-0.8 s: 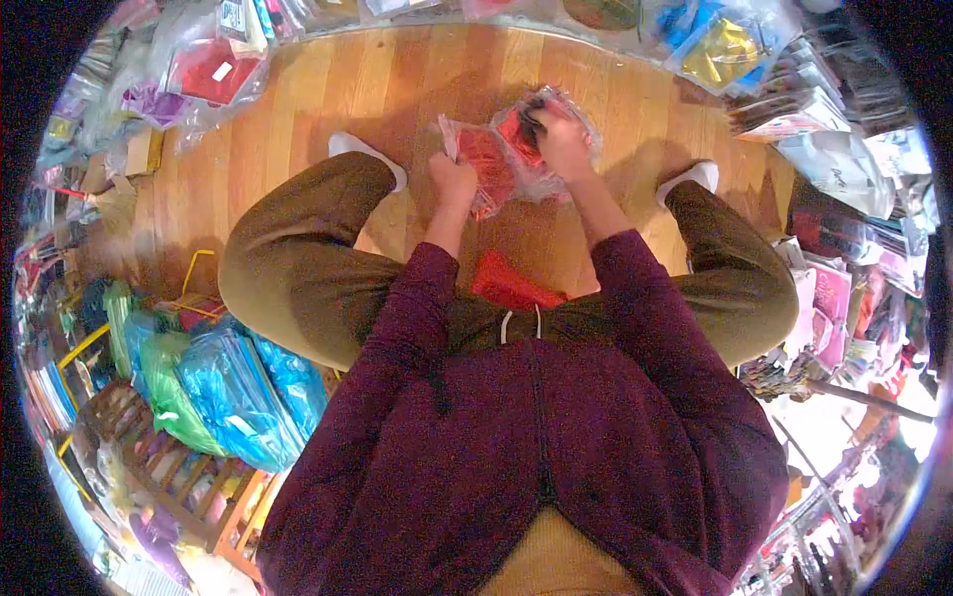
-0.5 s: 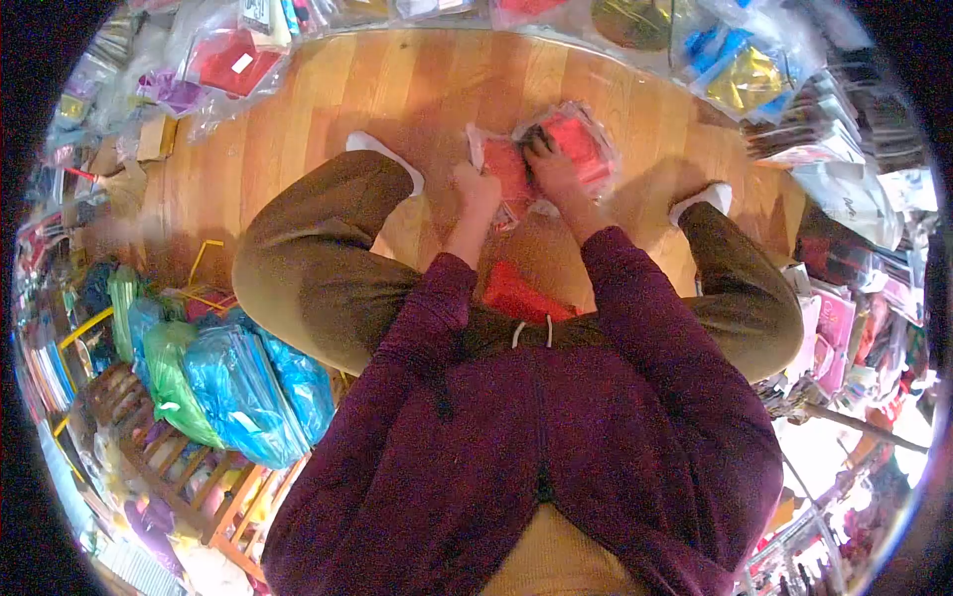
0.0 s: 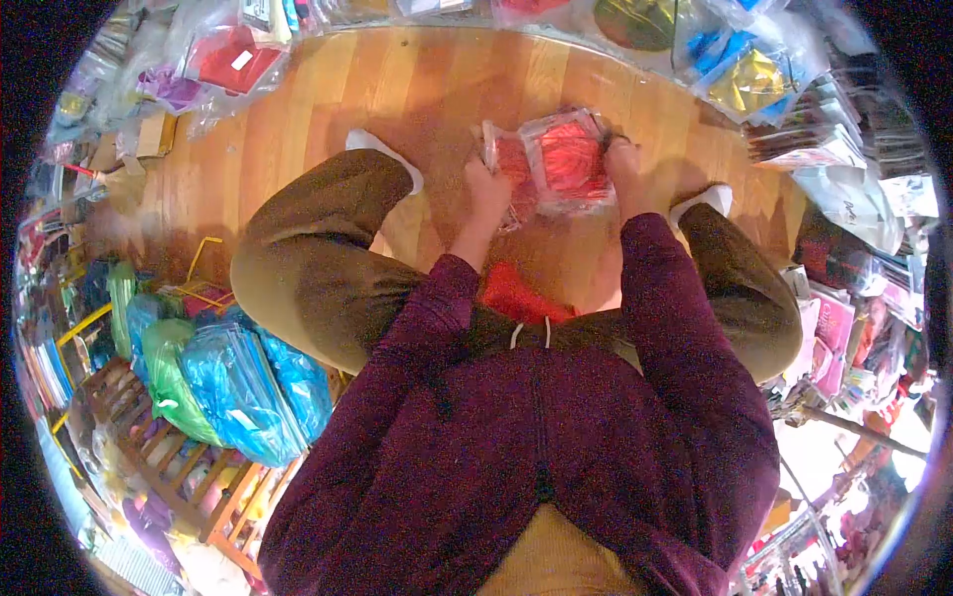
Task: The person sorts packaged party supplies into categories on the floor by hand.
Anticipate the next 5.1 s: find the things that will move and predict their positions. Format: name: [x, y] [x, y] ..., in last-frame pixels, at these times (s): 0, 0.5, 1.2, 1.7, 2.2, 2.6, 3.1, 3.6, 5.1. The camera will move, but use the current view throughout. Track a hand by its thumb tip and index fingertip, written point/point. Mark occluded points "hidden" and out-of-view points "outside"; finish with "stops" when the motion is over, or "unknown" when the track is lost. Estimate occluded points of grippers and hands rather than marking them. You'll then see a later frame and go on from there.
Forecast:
bundle of red items in clear plastic packets: [548, 164] [552, 160] [550, 162] [551, 163] [560, 162] [579, 156] [553, 151] [562, 150] [560, 150]
dark gray cloth: [609, 145] [585, 170] [599, 198] [597, 204] [600, 205] [534, 212] [584, 150] [537, 134] [561, 140]
left hand: [496, 169]/[487, 168] [506, 166]/[493, 164] [502, 164]/[491, 161] [505, 163]/[493, 161] [520, 157]/[514, 149] [542, 142]/[520, 136] [502, 146]/[491, 146] [501, 150]/[490, 150] [502, 148]/[485, 119]
right hand: [607, 147]/[607, 144] [585, 192]/[581, 177] [597, 178]/[611, 172] [597, 182]/[606, 186] [597, 178]/[598, 177] [534, 181]/[535, 168] [584, 141]/[593, 135] [534, 150]/[533, 137] [562, 160]/[562, 141]

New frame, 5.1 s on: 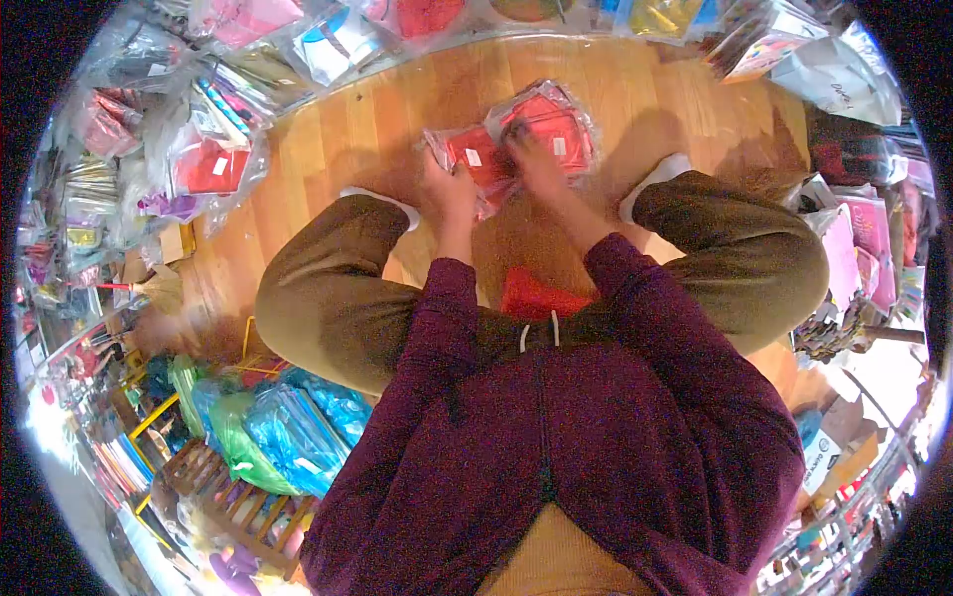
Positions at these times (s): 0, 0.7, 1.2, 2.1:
bundle of red items in clear plastic packets: [514, 146] [510, 149] [526, 144] [474, 128]
dark gray cloth: [517, 136] [582, 178] [578, 177] [508, 169]
left hand: [459, 166]/[433, 146] [455, 169]/[428, 155] [485, 136]/[475, 106] [410, 137]/[409, 121]
right hand: [525, 154]/[518, 136] [584, 155]/[593, 164] [573, 159]/[576, 155] [500, 159]/[502, 152]

